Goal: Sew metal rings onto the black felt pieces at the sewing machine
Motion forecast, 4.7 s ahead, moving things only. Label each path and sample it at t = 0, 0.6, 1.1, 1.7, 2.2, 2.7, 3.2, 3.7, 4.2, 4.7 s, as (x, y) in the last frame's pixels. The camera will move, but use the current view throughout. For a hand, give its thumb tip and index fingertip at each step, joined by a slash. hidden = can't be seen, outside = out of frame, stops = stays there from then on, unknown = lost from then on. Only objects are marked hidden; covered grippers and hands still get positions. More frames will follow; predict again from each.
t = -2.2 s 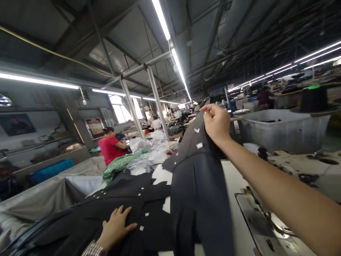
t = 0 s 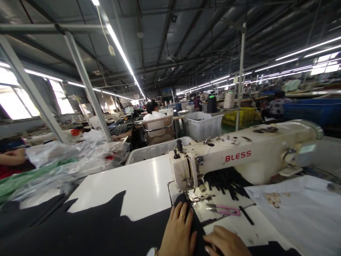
black felt piece: (133, 233) (159, 222) (139, 232) stops
gold metal ring: hidden hidden hidden hidden (196, 221) (190, 218) (189, 219) (188, 227) stops
short black fabric strip: (246, 215) (212, 221) hidden hidden hidden (190, 219) (186, 220) (184, 223) (190, 225) (189, 226)
left hand: (196, 234)/(194, 211) (199, 239)/(202, 217) unknown
right hand: (218, 235)/(211, 236) (225, 211)/(223, 211) (259, 200)/(259, 206) (258, 198)/(253, 200) (195, 217)/(196, 224) (190, 215)/(189, 217) (188, 217)/(191, 218) (184, 228)/(191, 229) (190, 229)/(188, 227) (191, 226)/(190, 232)

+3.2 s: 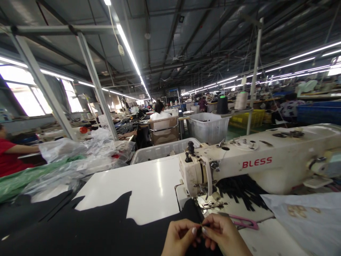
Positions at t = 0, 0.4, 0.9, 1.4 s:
gold metal ring: (200, 229) (200, 239) (200, 236) (202, 237)
short black fabric strip: (199, 231) (195, 234) (202, 236) (202, 238)
left hand: (199, 229)/(202, 232) (206, 249)/(202, 230) (198, 237)/(201, 236) (200, 239)/(202, 238)
right hand: (200, 226)/(202, 228) (196, 239)/(203, 240) (202, 241)/(199, 238) (203, 237)/(202, 244)

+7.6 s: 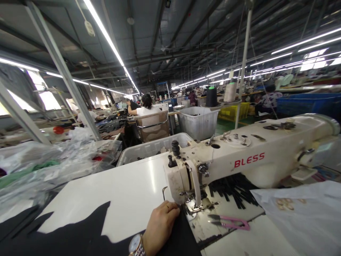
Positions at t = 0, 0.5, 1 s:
black felt piece: (133, 245) outside outside
left hand: (178, 212)/(182, 216) (159, 226)/(165, 229) unknown

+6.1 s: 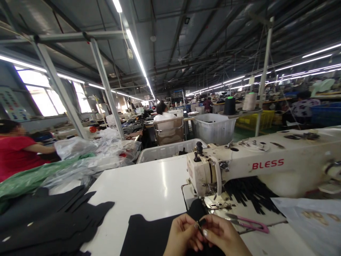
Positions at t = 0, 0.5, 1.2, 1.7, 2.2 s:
gold metal ring: (201, 223) (203, 231) (201, 233) (203, 234) (207, 235)
short black fabric strip: (202, 223) (204, 234) (202, 233) (203, 236) (207, 237)
left hand: (199, 221)/(196, 228) (206, 234)/(202, 234) (205, 234)/(202, 233) (204, 235)/(203, 235) (208, 237)/(206, 232)
right hand: (199, 228)/(199, 227) (202, 225)/(204, 233) (202, 230)/(201, 236) (203, 230)/(202, 234) (207, 234)/(206, 239)

